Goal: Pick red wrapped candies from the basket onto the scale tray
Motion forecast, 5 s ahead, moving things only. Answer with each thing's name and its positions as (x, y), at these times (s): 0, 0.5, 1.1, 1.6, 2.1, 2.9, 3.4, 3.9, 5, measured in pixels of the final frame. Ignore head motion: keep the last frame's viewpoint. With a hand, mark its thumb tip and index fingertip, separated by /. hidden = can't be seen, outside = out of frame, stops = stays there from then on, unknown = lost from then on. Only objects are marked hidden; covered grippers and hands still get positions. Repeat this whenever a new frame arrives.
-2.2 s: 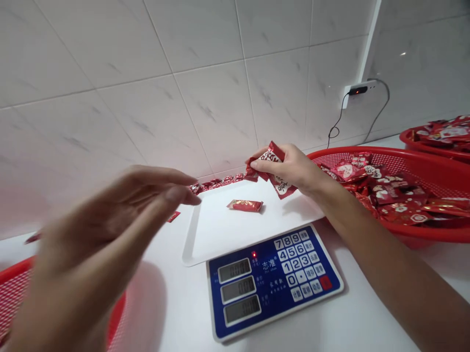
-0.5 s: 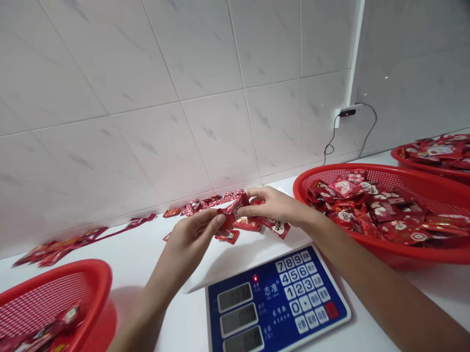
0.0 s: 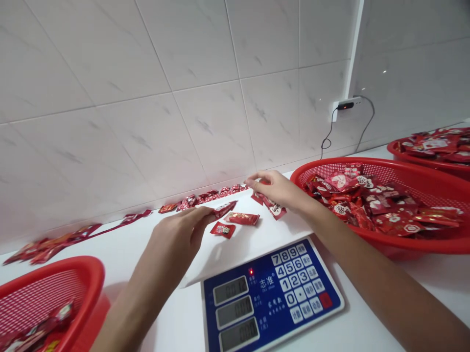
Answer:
bunch of red wrapped candies: (269, 203) (256, 212) (258, 219) (242, 212) (227, 212) (221, 218) (221, 218) (221, 218) hidden
left hand: (212, 215)/(220, 217) (238, 217)/(235, 202) (227, 219)/(222, 215) (242, 225)/(242, 208) (227, 211)/(222, 212) (192, 198)/(200, 201) (158, 196)/(175, 199) (167, 202)/(183, 210) (229, 216)/(226, 211)
right hand: (243, 182)/(244, 186) (237, 195)/(229, 188) (232, 209)/(231, 200) (234, 189)/(226, 190) (234, 216)/(235, 213) (273, 172)/(260, 165) (311, 211)/(308, 210) (318, 174)/(322, 173) (244, 205)/(250, 203)

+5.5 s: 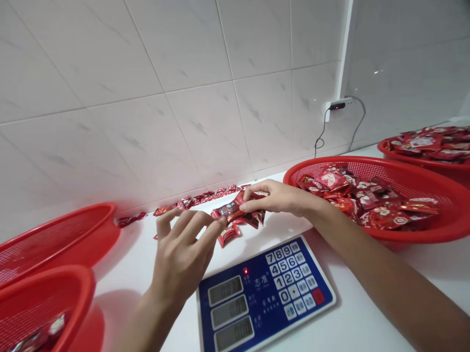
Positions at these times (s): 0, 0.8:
left hand: (216, 223)/(225, 228) (245, 231)/(227, 209)
right hand: (238, 213)/(246, 213) (217, 201)/(226, 202)

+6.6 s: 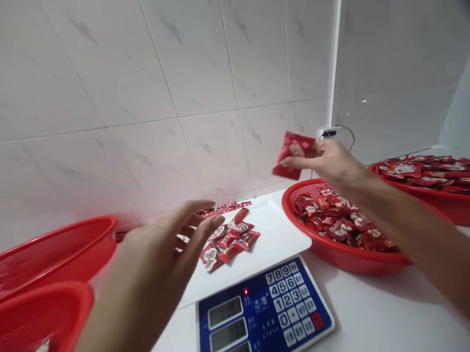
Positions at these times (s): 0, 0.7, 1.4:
pinkish red square packet: (294, 155) (239, 205) (236, 210)
left hand: (219, 226)/(213, 219) (228, 210)/(229, 223) (243, 221)/(236, 236)
right hand: (282, 162)/(283, 157) (241, 198)/(247, 213) (235, 204)/(236, 209)

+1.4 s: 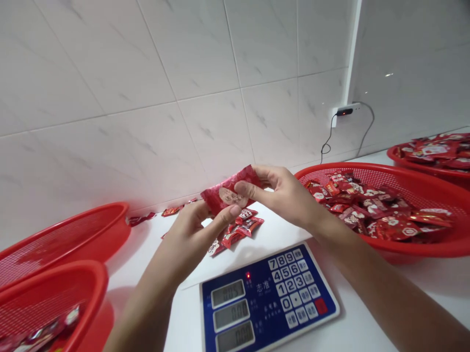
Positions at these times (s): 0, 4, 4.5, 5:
pinkish red square packet: (232, 194) (216, 227) stops
dark red candy with white label: (215, 247) (215, 247) (215, 247) (220, 259)
right hand: (229, 187)/(232, 193) (261, 180)/(258, 151) (268, 172)/(266, 149) (272, 199)/(263, 191)

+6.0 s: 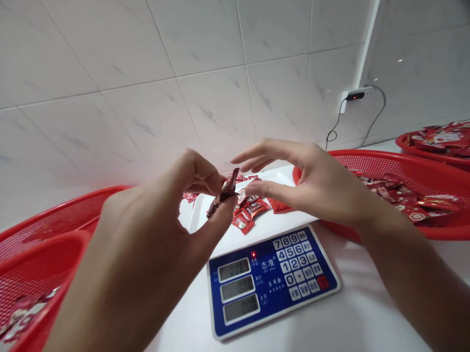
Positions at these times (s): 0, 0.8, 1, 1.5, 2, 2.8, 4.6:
dark red candy with white label: (224, 193) (230, 190) (232, 183) (329, 137) hidden hidden hidden
flat plain red packet: (280, 204) (280, 204) (280, 204) (280, 204) (280, 204) (280, 204) (270, 200)
small red wrapped candy: hidden hidden hidden hidden (231, 202) (240, 178) hidden
cluster of red wrapped candies: (249, 208) (249, 208) (249, 208) (249, 208) (249, 208) (249, 208) (224, 190)
left hand: (236, 201)/(222, 193) (236, 195)/(222, 189) (237, 193)/(221, 188) (218, 195)/(225, 192) (223, 208)/(228, 217) (234, 177)/(235, 182) (232, 193)/(229, 194)
right hand: (246, 191)/(230, 167) (239, 191)/(221, 181) (239, 187)/(233, 180) (335, 138)/(339, 139) (307, 151)/(306, 152) (249, 179)/(244, 186) (257, 208)/(251, 194)

